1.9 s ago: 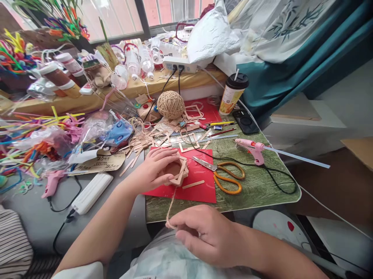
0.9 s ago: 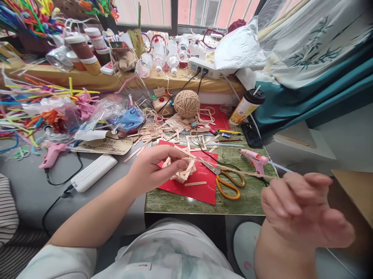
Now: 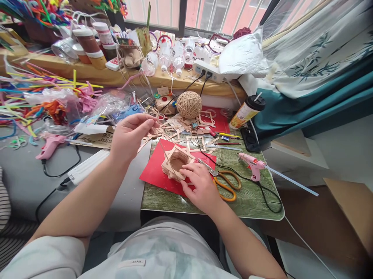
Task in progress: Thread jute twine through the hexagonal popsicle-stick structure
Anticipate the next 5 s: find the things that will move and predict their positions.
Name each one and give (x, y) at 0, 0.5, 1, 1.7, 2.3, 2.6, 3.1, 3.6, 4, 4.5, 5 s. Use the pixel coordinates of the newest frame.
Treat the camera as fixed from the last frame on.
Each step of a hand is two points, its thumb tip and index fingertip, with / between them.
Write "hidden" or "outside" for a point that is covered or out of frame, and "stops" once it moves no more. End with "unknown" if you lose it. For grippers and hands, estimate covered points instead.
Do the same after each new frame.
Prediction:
length of jute twine: (166, 147) (144, 154) (161, 141) (192, 134) (163, 186) (163, 188) (157, 176) (157, 176) (154, 172) (161, 170) (165, 171)
left hand: (153, 121)/(154, 121) (122, 123)/(118, 123) (157, 104)/(151, 104) (188, 147)/(186, 148) (158, 158)/(158, 159) (159, 177)/(160, 164) (162, 172)/(167, 155) (166, 172)/(174, 156) (164, 170)/(170, 160) (164, 168)/(168, 162) (167, 169)/(170, 157)
right hand: (185, 181)/(179, 173) (181, 181)/(177, 174) (181, 179)/(176, 173) (197, 98)/(190, 106) (179, 151)/(177, 154) (169, 166)/(167, 170) (163, 178)/(164, 183) (165, 181)/(168, 185) (163, 178)/(165, 180) (161, 180)/(166, 179) (170, 172)/(173, 173)

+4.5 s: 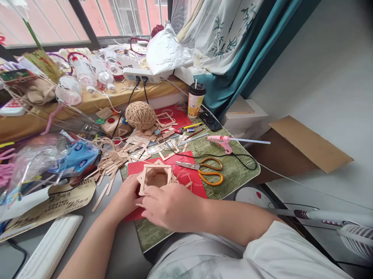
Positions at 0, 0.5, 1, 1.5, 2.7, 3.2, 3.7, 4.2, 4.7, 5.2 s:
hexagonal popsicle-stick structure: (156, 178) (155, 179) (141, 177) (142, 178) stops
length of jute twine: (140, 205) (148, 200) (155, 209) (158, 209) (141, 206) (146, 209) (150, 211) stops
left hand: (147, 194)/(149, 185) (150, 194)/(147, 179) (132, 189)/(123, 170) (133, 190)/(127, 171) (128, 186)/(125, 168) (131, 191)/(126, 171) (132, 193)/(126, 173) stops
right hand: (145, 216)/(150, 210) (153, 197)/(157, 195) (157, 190)/(157, 180) (168, 179)/(168, 182) (155, 193)/(163, 202) (159, 185)/(162, 189) (165, 183)/(168, 189) (166, 184)/(172, 191) (166, 187)/(172, 194) (165, 185)/(166, 190)

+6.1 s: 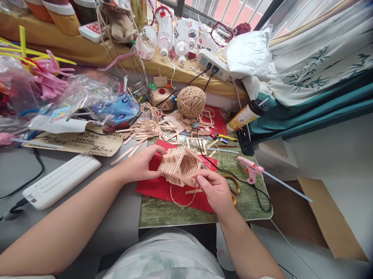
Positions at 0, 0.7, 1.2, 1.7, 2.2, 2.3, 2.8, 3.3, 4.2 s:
length of jute twine: (182, 206) (196, 208) (218, 191) (207, 199) (205, 198) (205, 197) (208, 190) (207, 190) (203, 195)
orange-handled scissors: (231, 185) (231, 185) (223, 183) (232, 192) (232, 211) (229, 214) (224, 214) (223, 213) (227, 206)
left hand: (163, 172)/(166, 156) (213, 213)/(216, 196) (221, 193)/(212, 198) (215, 186)/(206, 193) (211, 184)/(202, 192) (211, 183)/(202, 191) (213, 186)/(203, 193) (212, 187)/(203, 193) (210, 185)/(202, 191)
right hand: (197, 176)/(192, 177) (216, 200)/(211, 197) (234, 195)/(229, 181) (229, 204)/(232, 195) (244, 234)/(221, 210) (235, 239)/(219, 210) (219, 236)/(217, 214) (220, 220)/(217, 215) (218, 209)/(224, 206)

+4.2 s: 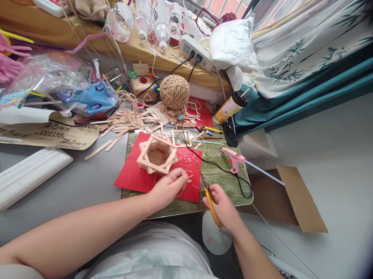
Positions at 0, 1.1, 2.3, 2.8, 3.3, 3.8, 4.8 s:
hexagonal popsicle-stick structure: (157, 155) (157, 155) (156, 156) (159, 159) (161, 159) (160, 160) (162, 164)
length of jute twine: (184, 185) (175, 208) (158, 203) (160, 200) (156, 200) (157, 199) (161, 200)
orange-handled scissors: (209, 195) (201, 184) stops
left hand: (190, 175)/(184, 182) (186, 188)/(186, 190) (143, 167)/(148, 154) (141, 165)/(151, 147) (141, 165)/(151, 147) (141, 166)/(151, 147) (148, 176)/(155, 155)
right hand: (201, 199)/(207, 196) (191, 191)/(188, 191) (160, 159)/(161, 164) (167, 164)/(166, 166) (171, 172)/(167, 176) (171, 174)/(167, 178) (184, 174)/(179, 176)

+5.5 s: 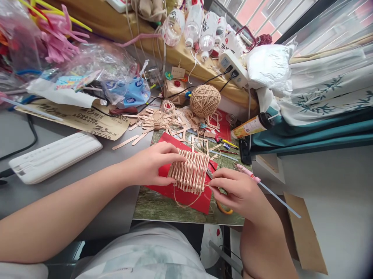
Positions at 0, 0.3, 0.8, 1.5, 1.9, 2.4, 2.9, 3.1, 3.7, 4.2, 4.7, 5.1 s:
right hand: (214, 188)/(209, 191) (210, 187)/(205, 189) (210, 189)/(207, 191) (212, 191)/(207, 192) (210, 191)/(205, 189) (210, 190)/(206, 191) (211, 189)/(207, 185) (212, 189)/(206, 189) (209, 190)/(205, 190) (211, 190)/(207, 193) (212, 193)/(208, 195) (208, 197)/(203, 202)

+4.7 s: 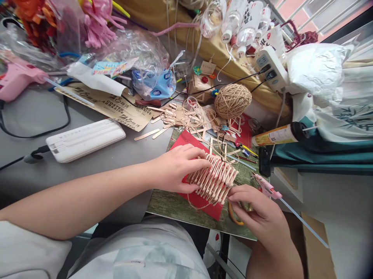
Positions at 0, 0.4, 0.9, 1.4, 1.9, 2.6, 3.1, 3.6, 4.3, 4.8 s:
hexagonal popsicle-stick structure: (214, 179) (214, 180) (214, 180) (210, 171) (210, 166) (212, 161) (205, 174) (212, 179) (214, 183) (217, 183)
length of jute twine: (199, 208) (198, 207) (198, 207) (205, 209) (209, 210) (218, 202) (220, 210) (231, 216) (238, 220) (239, 216)
left hand: (197, 185)/(210, 169) (196, 184)/(211, 171) (199, 187)/(209, 172) (199, 179)/(207, 160) (199, 175)/(202, 156) (198, 174)/(203, 151) (191, 186)/(201, 168) (190, 187)/(200, 172) (232, 171)/(234, 158) (237, 168)/(230, 167)
right hand: (234, 201)/(230, 204) (229, 205)/(226, 210) (230, 203)/(227, 206) (230, 187)/(228, 186) (237, 181)/(242, 173) (224, 177)/(233, 161) (222, 188)/(222, 170) (226, 192)/(237, 173) (224, 188)/(234, 169) (228, 186)/(234, 168)

